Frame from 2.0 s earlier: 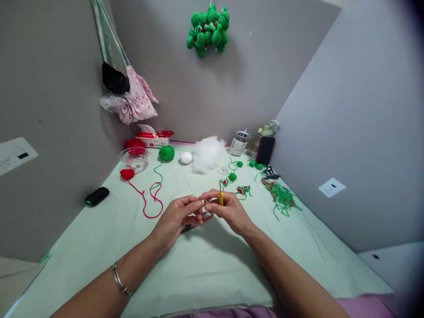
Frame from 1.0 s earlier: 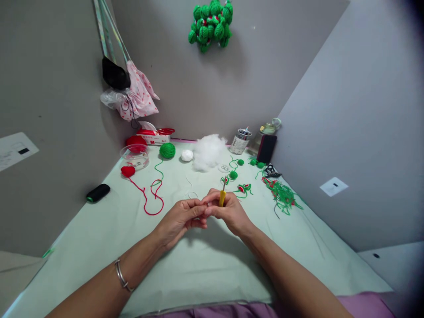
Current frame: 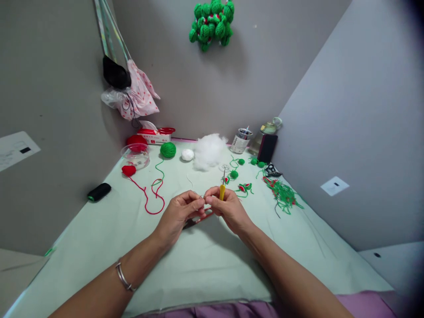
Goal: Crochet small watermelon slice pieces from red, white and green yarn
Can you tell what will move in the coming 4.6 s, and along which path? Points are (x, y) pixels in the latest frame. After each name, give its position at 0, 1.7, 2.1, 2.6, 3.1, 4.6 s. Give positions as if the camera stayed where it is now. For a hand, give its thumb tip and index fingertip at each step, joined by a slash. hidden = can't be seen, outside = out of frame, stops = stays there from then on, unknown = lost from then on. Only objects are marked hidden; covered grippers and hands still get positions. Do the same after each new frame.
red thread snips: hidden (194, 219) (202, 204) (209, 192) (209, 198) (211, 202)
small metal ring with white bead: (204, 200) (202, 198) (189, 188) (188, 187) (195, 190) (198, 194)
left hand: (208, 198)/(202, 205) (206, 196)/(196, 197) (193, 186)/(188, 188) (191, 184)/(187, 187) (197, 191)/(195, 193) (198, 197)/(200, 201)
right hand: (204, 198)/(205, 200) (201, 219)/(195, 217) (213, 208)/(203, 208) (211, 191)/(199, 200) (208, 197)/(201, 205) (211, 197)/(204, 212)

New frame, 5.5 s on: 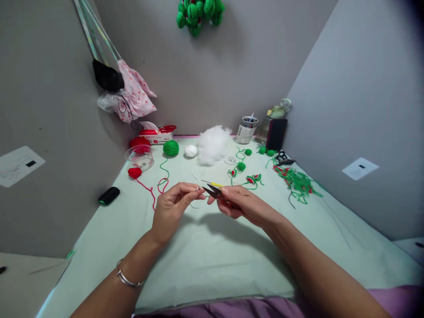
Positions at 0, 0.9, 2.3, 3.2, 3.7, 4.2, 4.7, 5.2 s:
red thread snips: (217, 193) (221, 215) (213, 211) (214, 195) (213, 197) (216, 202) (218, 207) (219, 211)
small metal ring with white bead: (199, 189) (206, 195) (203, 193) (200, 190) (201, 192) (201, 192) (200, 193) (201, 198)
left hand: (198, 191)/(200, 194) (207, 193)/(207, 202) (204, 193)/(202, 195) (201, 189)/(200, 195) (202, 191)/(200, 197) (201, 193)/(199, 198) (200, 194)/(198, 200) (202, 198)/(199, 204)
right hand: (219, 186)/(209, 204) (209, 198)/(204, 195) (214, 215)/(214, 214) (213, 195)/(218, 213) (213, 195)/(211, 212) (214, 196)/(208, 214) (215, 197)/(208, 217) (214, 201)/(210, 223)

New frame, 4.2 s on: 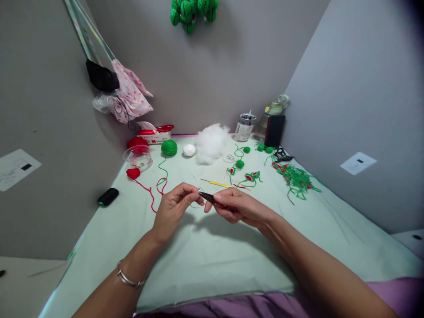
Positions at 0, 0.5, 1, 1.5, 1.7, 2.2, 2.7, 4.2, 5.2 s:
yellow-handled crochet hook: (219, 184) (219, 184) (219, 184) (219, 184) (219, 184) (219, 184) (219, 184) (214, 180) (160, 172)
red thread snips: (214, 201) (217, 205) (217, 209) (217, 199) (216, 213) (216, 221) stops
small metal ring with white bead: (199, 191) (198, 192) (199, 197) (195, 187) (194, 187) (205, 199) (206, 199) (180, 180) (127, 168)
left hand: (200, 191)/(198, 197) (198, 193)/(197, 199) (200, 196)/(198, 203) (193, 186)/(195, 194) (193, 184)/(195, 194) (206, 194)/(204, 204) (208, 198)/(205, 205) (182, 180)/(181, 184) (116, 163)/(123, 160)
right hand: (213, 194)/(207, 212) (213, 195)/(206, 216) (212, 199)/(209, 222) (214, 198)/(212, 216) (209, 207)/(209, 207) (206, 201)/(205, 206) (209, 197)/(207, 202) (211, 185)/(213, 179) (159, 172)/(163, 166)

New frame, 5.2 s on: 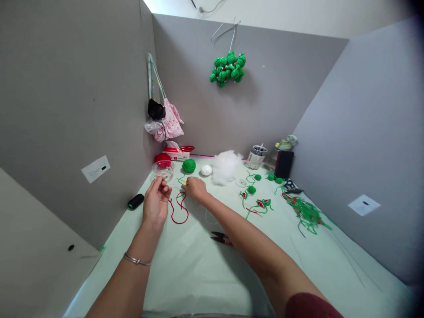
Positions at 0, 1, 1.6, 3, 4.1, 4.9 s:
yellow-handled crochet hook: (185, 186) (264, 223) (272, 228) (275, 241) (274, 234) (294, 231)
small metal ring with white bead: (163, 178) (229, 222) (240, 230) (235, 216) (245, 236) (238, 232)
green working yarn strand: (182, 183) (221, 205) (221, 206) (233, 203) (227, 208) (229, 208)
left hand: (157, 174)/(160, 171) (230, 221)/(228, 226) (242, 228)/(241, 235) (236, 213)/(235, 213) (242, 235)/(248, 236) (238, 230)/(236, 237)
right hand: (181, 186)/(184, 181) (239, 228)/(242, 230) (242, 230)/(239, 229) (237, 246)/(238, 253) (246, 238)/(246, 242) (284, 217)/(263, 232)

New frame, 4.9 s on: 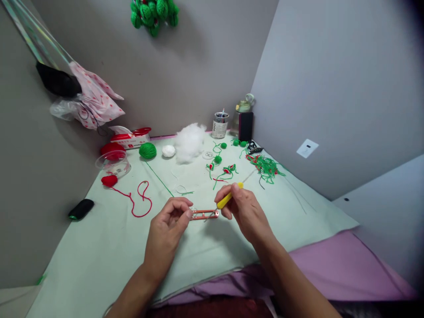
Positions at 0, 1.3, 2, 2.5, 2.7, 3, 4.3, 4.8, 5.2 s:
yellow-handled crochet hook: (229, 197) (240, 205) (236, 240) (235, 228) (238, 214) (233, 210) (212, 216) (223, 213) (246, 209)
small metal ring with white bead: (191, 210) (188, 209) (189, 210) (196, 213) (194, 211) (201, 223) (197, 245) (204, 239) (211, 220)
left hand: (190, 208)/(189, 215) (187, 207)/(187, 211) (188, 208)/(186, 214) (197, 212)/(194, 219) (191, 205)/(192, 211) (172, 198)/(184, 198) (178, 202)/(195, 214) (193, 205)/(198, 205) (190, 201)/(188, 188)
right hand: (231, 181)/(216, 201) (219, 208)/(215, 211) (213, 230)/(198, 218) (211, 219)/(198, 214) (216, 210)/(206, 209) (214, 211)/(204, 215) (198, 225)/(190, 236) (209, 222)/(200, 231) (226, 210)/(216, 210)

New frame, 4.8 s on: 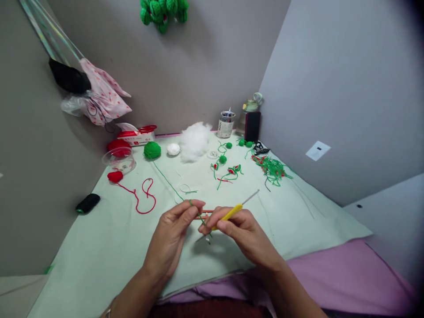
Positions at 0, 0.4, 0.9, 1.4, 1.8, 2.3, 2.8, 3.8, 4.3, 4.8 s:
yellow-handled crochet hook: (229, 215) (254, 212) (237, 248) (231, 268) (249, 251) (224, 254) (251, 226) (247, 232) (248, 214) (241, 270)
small metal ring with white bead: (209, 240) (217, 222) (206, 217) (207, 224) (208, 222) (206, 220) (211, 222) (210, 223) (211, 225) (208, 226)
left hand: (199, 205)/(203, 205) (195, 201)/(193, 187) (210, 211)/(208, 194) (210, 216)/(211, 198) (211, 214)/(210, 196) (212, 217)/(205, 196) (214, 215)/(214, 198) (209, 217)/(212, 202) (214, 221)/(214, 206) (208, 217)/(205, 198)
right hand: (215, 223)/(205, 232) (233, 212)/(222, 212) (216, 225)/(203, 218) (217, 236)/(201, 226) (220, 232)/(210, 226) (215, 232)/(205, 223) (226, 222)/(220, 218) (224, 222)/(213, 216) (225, 214)/(215, 215) (217, 239)/(202, 232)

